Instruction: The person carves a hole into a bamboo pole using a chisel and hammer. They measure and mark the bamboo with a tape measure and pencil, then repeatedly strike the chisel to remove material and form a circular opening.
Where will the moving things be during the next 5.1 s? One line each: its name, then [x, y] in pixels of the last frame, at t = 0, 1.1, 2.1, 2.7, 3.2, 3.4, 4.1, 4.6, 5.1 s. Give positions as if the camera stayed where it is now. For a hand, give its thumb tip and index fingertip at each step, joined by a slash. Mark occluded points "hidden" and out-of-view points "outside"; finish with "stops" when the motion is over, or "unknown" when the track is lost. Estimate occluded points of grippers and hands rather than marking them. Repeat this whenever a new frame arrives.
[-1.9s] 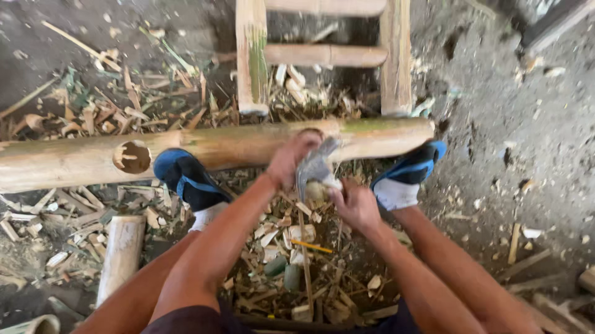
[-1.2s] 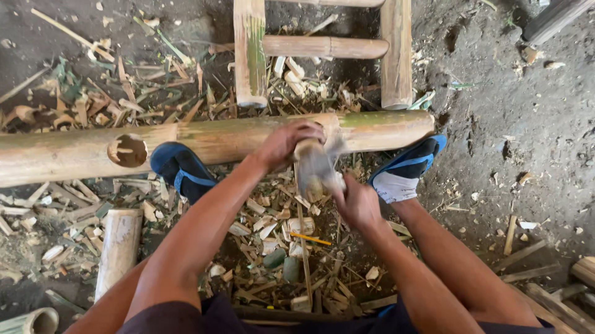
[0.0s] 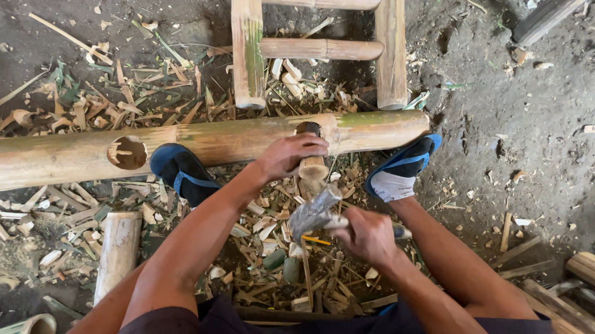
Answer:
claw hammer: [339, 223] [328, 131] [353, 224] [353, 224] hidden hidden hidden [344, 196] [252, 180]
wooden-handled chisel: [311, 156] [303, 120] [291, 201] stops
ladder-like bamboo frame: [321, 32] [321, 32] [321, 32] outside [112, 31] [76, 103] [90, 144] [111, 181] [121, 170]
left hand: [312, 168]/[325, 153] [317, 128]/[318, 115] [281, 127]/[277, 111] [261, 94]/[214, 71] [109, 153]/[27, 121] [90, 155]/[17, 136] [264, 157]/[261, 136] [299, 114]/[273, 61] [299, 110]/[274, 65]
right hand: [324, 226]/[344, 219] [335, 146]/[343, 157] [306, 110]/[306, 109] [308, 49]/[306, 51] [210, 73]/[202, 79] [173, 113]/[173, 98] [213, 134]/[207, 130] [344, 214]/[354, 203] [248, 198]/[255, 184]

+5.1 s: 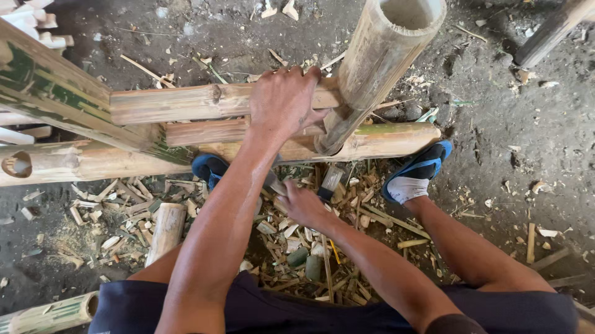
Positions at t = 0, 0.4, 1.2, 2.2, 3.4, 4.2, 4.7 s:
claw hammer: [284, 191] [302, 206] [360, 215] [361, 191] [411, 141] outside [422, 117]
ladder-like bamboo frame: [228, 111] [226, 120] [234, 112] [233, 123] [216, 125] [281, 125] [235, 129]
left hand: [323, 113]/[306, 81] [324, 115]/[306, 84] [327, 128]/[307, 93] [323, 128]/[311, 94] [299, 126]/[293, 90] [205, 131]/[197, 108] [270, 135]/[270, 97]
right hand: [281, 197]/[288, 187] [291, 178]/[298, 172] [350, 200]/[350, 203] [369, 164]/[360, 173] [406, 144]/[416, 115] [121, 130]/[105, 77] [431, 83]/[444, 55]

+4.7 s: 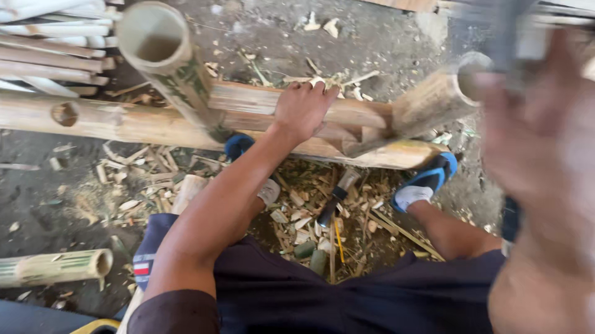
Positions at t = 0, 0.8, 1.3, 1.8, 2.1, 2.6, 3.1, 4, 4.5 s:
claw hammer: [509, 65] [478, 119] [228, 45] [340, 210] [339, 219] stops
ladder-like bamboo frame: [297, 111] [289, 108] [344, 118] [302, 112] [307, 101] [318, 112] [318, 112] [343, 105] [312, 91]
left hand: [323, 124]/[331, 91] [325, 124]/[328, 91] [286, 103]/[287, 88] [274, 116]/[279, 81] [291, 100]/[298, 67] [70, 61]/[100, 55] [55, 38]/[88, 22] outside [247, 24]/outside
right hand: [493, 75]/[505, 58] [464, 134]/[482, 121] [265, 88]/[272, 70] [332, 213]/[339, 208] [329, 156]/[320, 160] outside/[227, 1] [249, 11]/outside [352, 29]/outside [458, 113]/[490, 118]

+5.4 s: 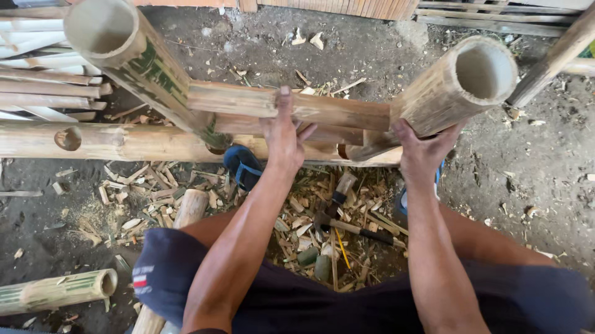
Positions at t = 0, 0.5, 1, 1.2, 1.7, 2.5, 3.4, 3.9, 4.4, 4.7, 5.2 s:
ladder-like bamboo frame: [293, 113] [226, 79] [165, 112] [133, 117] [72, 193] outside [86, 247] stops
long bamboo pole with holes: [209, 146] [209, 146] [209, 146] [209, 146] [209, 146] [209, 146] [179, 142] [189, 140] [183, 78] [228, 66] [303, 68]
left hand: [287, 93]/[267, 101] [236, 47]/[235, 48] [205, 107]/[208, 97] [182, 114]/[187, 109] [133, 193]/[141, 192] [111, 278]/[104, 284] [172, 144]/[147, 184] [168, 151]/[153, 181] [138, 118]/[139, 113] [170, 67]/[166, 57] [229, 69]/[224, 45]
right hand: [397, 125]/[465, 97] [427, 101]/[399, 89] [362, 131]/[312, 127] [327, 136]/[291, 130] [214, 168]/[231, 142] [189, 227]/[187, 214] [282, 151]/[283, 167] [291, 161]/[294, 173] [312, 128]/[298, 116] [405, 135]/[385, 99] [447, 155]/[421, 106]

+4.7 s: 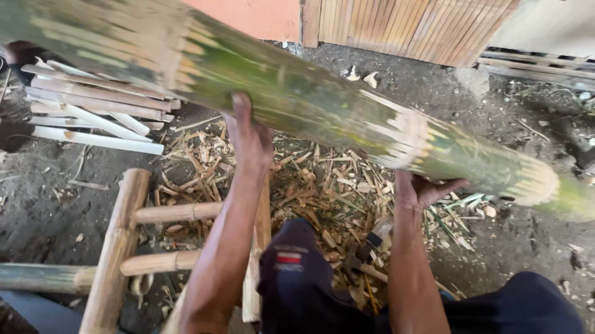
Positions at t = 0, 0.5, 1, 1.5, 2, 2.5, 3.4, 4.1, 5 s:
long bamboo pole with holes: [302, 102] [385, 122] [379, 114] [372, 137] [394, 173] [457, 186] [457, 187] [398, 191] [338, 130]
left hand: [248, 99]/[241, 83] [305, 108]/[297, 77] [250, 116]/[280, 60] [238, 126]/[256, 70] [279, 144]/[301, 119] [269, 154]/[299, 122] [272, 135]/[297, 112] [300, 135]/[298, 100] [289, 164]/[301, 159]
right hand: [473, 184]/[452, 138] [526, 216]/[495, 154] [551, 227]/[524, 162] [562, 242]/[535, 174] outside outside outside [542, 240]/[520, 184] [453, 185]/[445, 172]

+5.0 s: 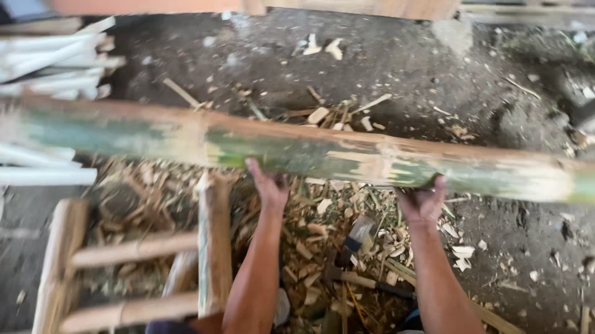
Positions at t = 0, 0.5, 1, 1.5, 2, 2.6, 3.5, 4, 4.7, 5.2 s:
long bamboo pole with holes: [307, 151] [367, 85] [417, 81] stops
left hand: [246, 161]/[261, 151] [287, 133]/[274, 136] [343, 144]/[329, 121] [335, 175]/[325, 144] [381, 188]/[383, 182] [505, 296]/[506, 285] outside outside outside outside
right hand: [437, 177]/[423, 156] [416, 141]/[413, 145] [402, 173]/[400, 166] [381, 174]/[377, 167] [395, 189]/[390, 185] [521, 290]/[511, 278] outside outside outside outside

